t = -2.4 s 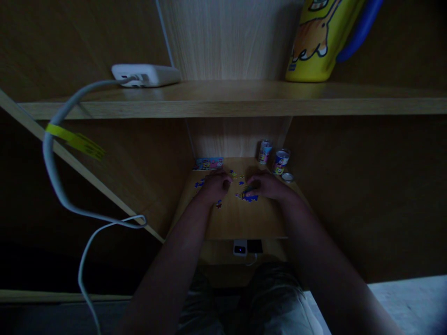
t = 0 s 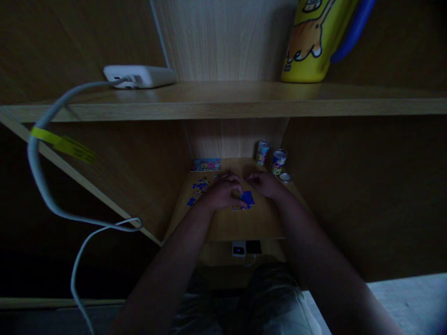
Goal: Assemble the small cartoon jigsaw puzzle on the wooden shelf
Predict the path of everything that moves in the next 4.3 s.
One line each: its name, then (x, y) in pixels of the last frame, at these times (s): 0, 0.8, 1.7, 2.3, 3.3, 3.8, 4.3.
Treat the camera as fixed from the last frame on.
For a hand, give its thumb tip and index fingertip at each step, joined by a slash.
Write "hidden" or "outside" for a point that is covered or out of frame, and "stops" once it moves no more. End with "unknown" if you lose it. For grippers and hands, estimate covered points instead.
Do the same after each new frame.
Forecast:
blue joined jigsaw section: (246, 199) (244, 195) (244, 195) (245, 195) (244, 189) (241, 186) (236, 181)
left hand: (245, 207)/(242, 196) (243, 202)/(240, 190) (243, 202)/(240, 189) (243, 202)/(240, 188) (244, 193)/(241, 192) (243, 185)/(237, 188) (238, 179)/(231, 183)
right hand: (248, 181)/(246, 184) (245, 191)/(245, 190) (244, 190)/(244, 190) (243, 188)/(244, 188) (242, 181)/(244, 182) (243, 174)/(246, 176) (246, 172)/(248, 175)

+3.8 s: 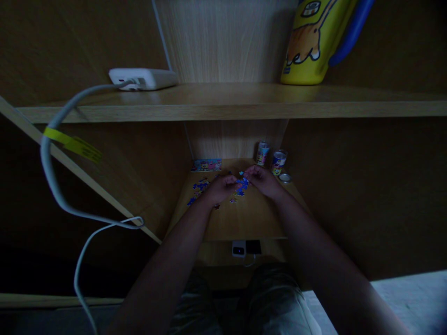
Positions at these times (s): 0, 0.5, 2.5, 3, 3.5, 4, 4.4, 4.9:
blue joined jigsaw section: (242, 186) (236, 181) (234, 179) (239, 184) (237, 182) stops
left hand: (243, 185)/(238, 188) (238, 179)/(231, 183) (238, 177)/(231, 181) (242, 185)/(238, 188) unknown
right hand: (243, 174)/(246, 176) (246, 172)/(248, 175) (248, 175)/(248, 178) (240, 179)/(241, 182) (253, 174)/(251, 174) (249, 177)/(250, 178) (252, 175)/(252, 178) (238, 179)/(238, 180)

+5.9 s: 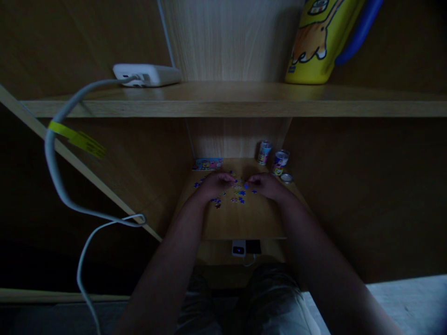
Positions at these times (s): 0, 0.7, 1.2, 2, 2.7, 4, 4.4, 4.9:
left hand: (235, 185)/(234, 185) (231, 189)/(233, 191) (236, 188)/(235, 187) (232, 187)/(231, 189) (225, 187)/(235, 184) (208, 189)/(207, 184) (202, 212)/(192, 199) (214, 193)/(210, 180)
right hand: (246, 185)/(249, 189) (236, 190)/(235, 189) (236, 186)/(237, 189) (242, 186)/(243, 187) (242, 183)/(243, 183) (243, 179)/(240, 180) (245, 175)/(244, 170) (247, 186)/(253, 174)

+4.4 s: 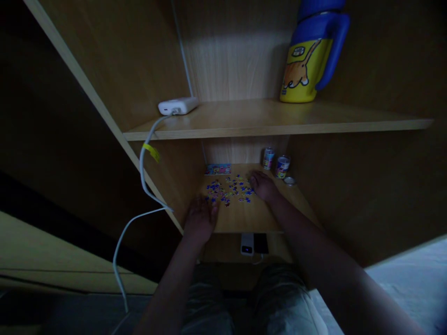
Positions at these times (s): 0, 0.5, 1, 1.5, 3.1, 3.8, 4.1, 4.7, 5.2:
pile of loose jigsaw pieces: (230, 190) (233, 190) (235, 188) (236, 185) (231, 190) (244, 179) (249, 178) (251, 180) (241, 182)
left hand: (214, 209)/(206, 199) (224, 193)/(220, 182) (234, 195)/(224, 183) (235, 195)/(223, 184) (234, 192)/(229, 184) (231, 168)/(234, 167) (242, 175)/(244, 174) (241, 182)/(242, 179) (239, 184)/(240, 180)
right hand: (252, 178)/(251, 174) (253, 187)/(259, 177) (243, 191)/(255, 177) (241, 190)/(252, 179) (239, 183)/(241, 174) (216, 201)/(223, 184) (222, 199)/(231, 182) (230, 196)/(242, 184) (230, 197)/(250, 186)

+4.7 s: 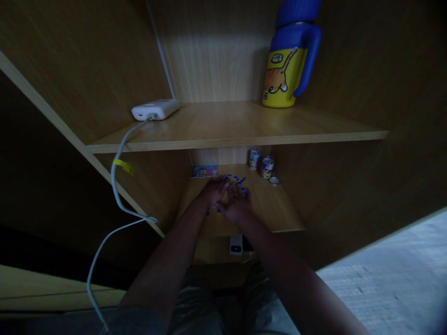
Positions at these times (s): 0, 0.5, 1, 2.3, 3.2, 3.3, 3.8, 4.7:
pile of loose jigsaw pieces: (235, 187) (230, 189) (230, 189) (223, 194) (225, 188) (222, 187) (222, 187) (219, 191)
left hand: (228, 184)/(229, 181) (226, 186)/(227, 182) (230, 189)/(234, 187) (218, 187)/(217, 182) (206, 183)/(210, 182) (212, 190)/(213, 185) (222, 194)/(217, 188) (202, 187)/(209, 188)
right hand: (216, 200)/(229, 186) (217, 201)/(237, 187) (218, 202)/(235, 188) (222, 184)/(224, 179) (203, 208)/(208, 193) (216, 200)/(226, 186) (222, 186)/(231, 176) (226, 186)/(226, 186)

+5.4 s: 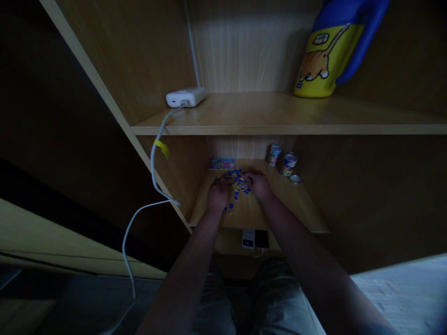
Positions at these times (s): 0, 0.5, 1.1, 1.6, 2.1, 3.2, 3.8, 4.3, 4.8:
right hand: (244, 176)/(243, 180) (262, 177)/(264, 178) (258, 173)/(259, 171) (241, 181)/(248, 172) (229, 179)/(233, 171) (235, 191)/(242, 180) (235, 183)/(239, 174) (235, 177)/(238, 170) (241, 180)/(238, 172)

